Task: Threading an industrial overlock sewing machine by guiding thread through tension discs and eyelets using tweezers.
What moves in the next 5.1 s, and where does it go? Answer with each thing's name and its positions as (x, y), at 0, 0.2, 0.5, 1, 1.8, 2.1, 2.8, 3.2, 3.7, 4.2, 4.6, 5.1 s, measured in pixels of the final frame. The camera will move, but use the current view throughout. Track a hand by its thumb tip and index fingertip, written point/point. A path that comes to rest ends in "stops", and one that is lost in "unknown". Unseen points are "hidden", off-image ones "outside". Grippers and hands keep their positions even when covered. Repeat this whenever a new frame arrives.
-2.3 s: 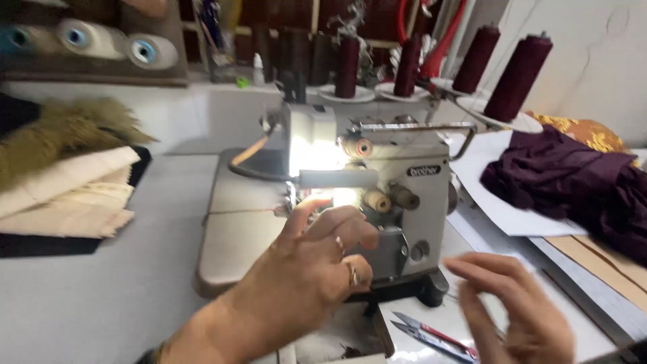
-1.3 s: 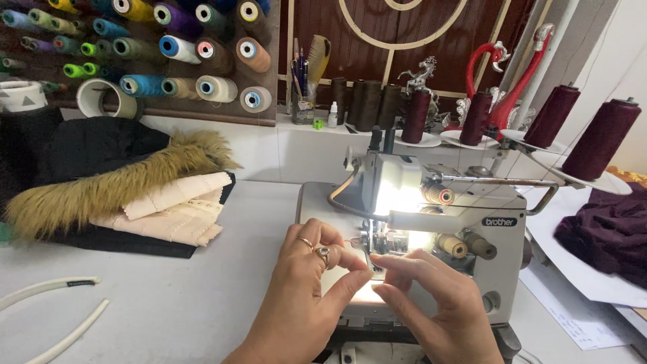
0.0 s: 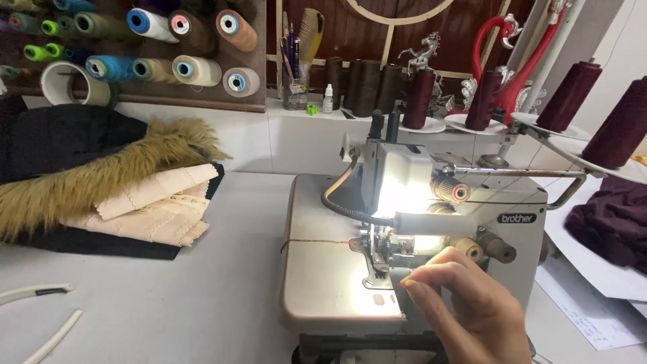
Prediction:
thin maroon thread strand: (402, 282) (407, 287) (404, 300) (403, 311) (396, 321) (391, 312) (404, 320) (406, 326) (413, 342) (381, 299) (388, 295) (386, 296)
left hand: (374, 325)/(376, 321) (393, 346)/(394, 322) (406, 331)/(394, 280) (402, 310)/(393, 309) (397, 313)/(386, 322) (367, 293)/(355, 305) (304, 274)/(312, 269) (399, 339)/(407, 310) (417, 335)/(404, 334) (371, 288)/(363, 303) (381, 296)/(361, 306) (381, 295)/(363, 308)
right hand: (412, 285)/(410, 292) (416, 290)/(421, 301) (414, 306)/(415, 315) (409, 312)/(410, 318) (402, 328)/(400, 324) (406, 324)/(403, 329) (418, 325)/(415, 336) (418, 329)/(413, 338) (408, 341)/(414, 359) (602, 302)/(582, 286) (550, 250)/(533, 248) (544, 235)/(524, 246)

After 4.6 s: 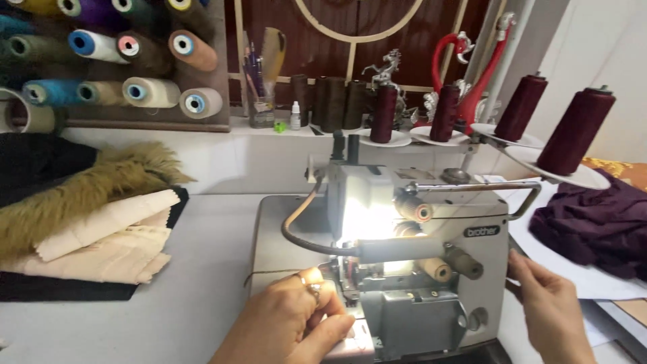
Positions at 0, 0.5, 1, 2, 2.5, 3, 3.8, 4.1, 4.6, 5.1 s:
metal tweezers: outside outside outside outside outside outside (469, 338) (428, 322) (449, 309) (443, 317)
thin maroon thread strand: (355, 320) (352, 321) (352, 322) (354, 325) (350, 326) (351, 324) (344, 307) (345, 309) (346, 285) (345, 277)
left hand: (348, 322)/(327, 334) (347, 320)/(329, 336) (349, 320)/(330, 337) (348, 322)/(341, 334) (345, 324)/(342, 342) (344, 321)/(337, 336) (337, 309)/(332, 319) (339, 309)/(337, 318) (336, 290)/(294, 277) (338, 280)/(292, 284)
right hand: (512, 255)/(497, 255) (505, 242)/(488, 253) (503, 247)/(495, 257) (541, 305)/(507, 318) outside (516, 355)/outside (490, 329)/(489, 332) (445, 334)/(429, 319) (448, 309)/(444, 304) (466, 335)/(459, 314)

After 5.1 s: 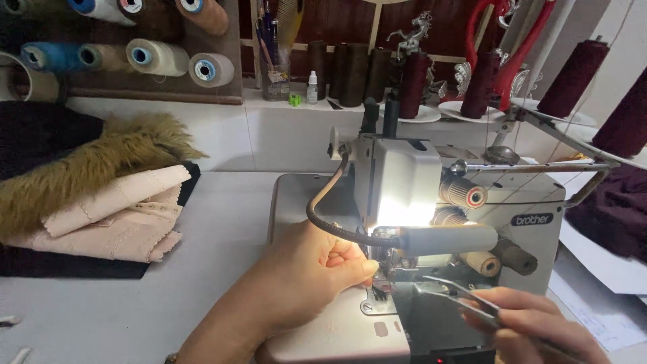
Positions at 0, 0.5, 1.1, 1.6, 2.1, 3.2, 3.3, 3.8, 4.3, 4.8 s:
metal tweezers: (490, 316) (449, 317) (428, 306) (419, 297) (413, 290) (407, 287) stops
thin maroon thread strand: (379, 268) (375, 269) (369, 267) (373, 266) (375, 257) (369, 256) stops
left hand: (369, 270)/(320, 275) (372, 265)/(359, 298) (370, 263)/(361, 296) (333, 249)/(341, 279) (335, 247)/(349, 283) (333, 250)/(339, 287) (335, 250)/(335, 286) (333, 251)/(327, 287) (337, 251)/(341, 287) (338, 251)/(336, 286)
right hand: (513, 335)/(506, 312) (468, 348)/(429, 299) (447, 345)/(427, 313) (445, 348)/(431, 311) (423, 345)/(421, 309) (413, 335)/(417, 305) (413, 333)/(417, 305) (411, 333)/(413, 302) (416, 340)/(418, 308) (410, 327)/(416, 302)

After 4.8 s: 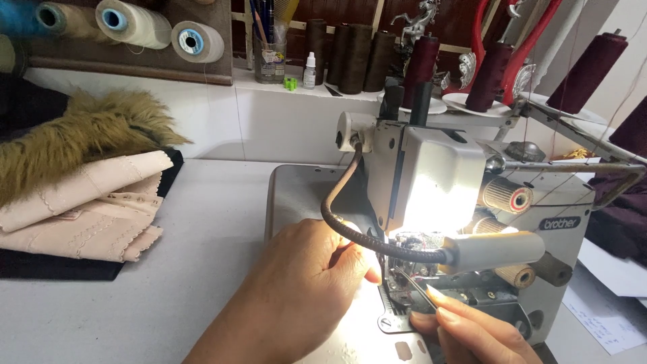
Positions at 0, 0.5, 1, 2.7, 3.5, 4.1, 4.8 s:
metal tweezers: (430, 299) (431, 299) (431, 299) hidden (493, 304) (486, 295) (481, 292)
thin maroon thread strand: (395, 268) (397, 269) (397, 266) (409, 276) stops
left hand: (355, 259)/(353, 301) (352, 259)/(362, 300) (355, 258)/(359, 302) (352, 256)/(332, 299) (350, 260)/(323, 296) (352, 259)/(335, 304) (354, 259)/(333, 303)

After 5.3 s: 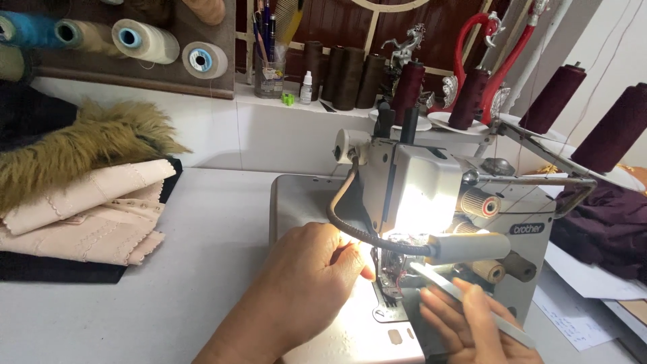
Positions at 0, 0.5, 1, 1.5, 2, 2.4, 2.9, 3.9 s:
metal tweezers: (470, 302) (422, 298) (410, 292) (418, 289) (410, 291) (411, 288) (439, 285) (408, 287)
thin maroon thread strand: (400, 270) (400, 270) (389, 272) (390, 271) (388, 271) (387, 271) (383, 262) (378, 270)
left hand: (351, 256)/(355, 294) (349, 260)/(345, 299) (348, 256)/(353, 296) (346, 255)/(311, 277) (348, 260)/(312, 266) (347, 260)/(312, 266) (351, 270)/(323, 274) (341, 273)/(342, 283)
right hand: (470, 287)/(460, 292) (439, 353)/(434, 308) outside/(409, 315) (435, 331)/(429, 306) outside/(409, 314) (436, 338)/(415, 309) (455, 310)/(445, 294) (435, 325)/(409, 311)

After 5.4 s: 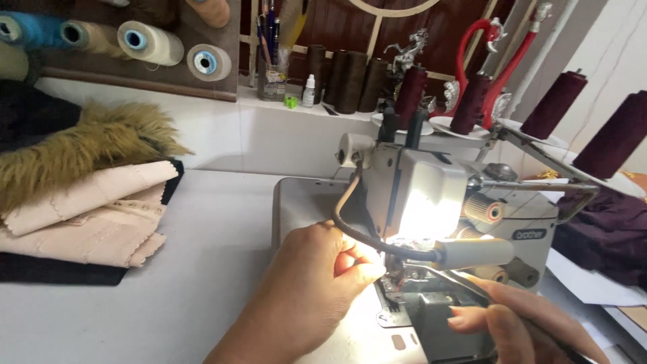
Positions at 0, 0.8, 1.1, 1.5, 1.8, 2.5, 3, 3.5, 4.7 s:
metal tweezers: (480, 294) (501, 299) (529, 325) (511, 335) (524, 333) (509, 313) (528, 327) (504, 327) (473, 311)
thin maroon thread strand: (386, 270) (398, 333) outside outside (357, 269) (365, 267) (431, 350) outside (344, 254)
left hand: (369, 271)/(328, 272) (394, 339)/(392, 346) outside outside (330, 276)/(331, 275) (354, 272)/(358, 282) outside (419, 363)/outside (297, 246)/(301, 261)
right hand: (497, 303)/(485, 283) (484, 290)/(478, 274) (508, 313)/(495, 302) (489, 324)/(482, 324) (515, 326)/(497, 316) (491, 305)/(478, 292) (506, 316)/(492, 313) (483, 319)/(474, 311) (457, 299)/(446, 300)

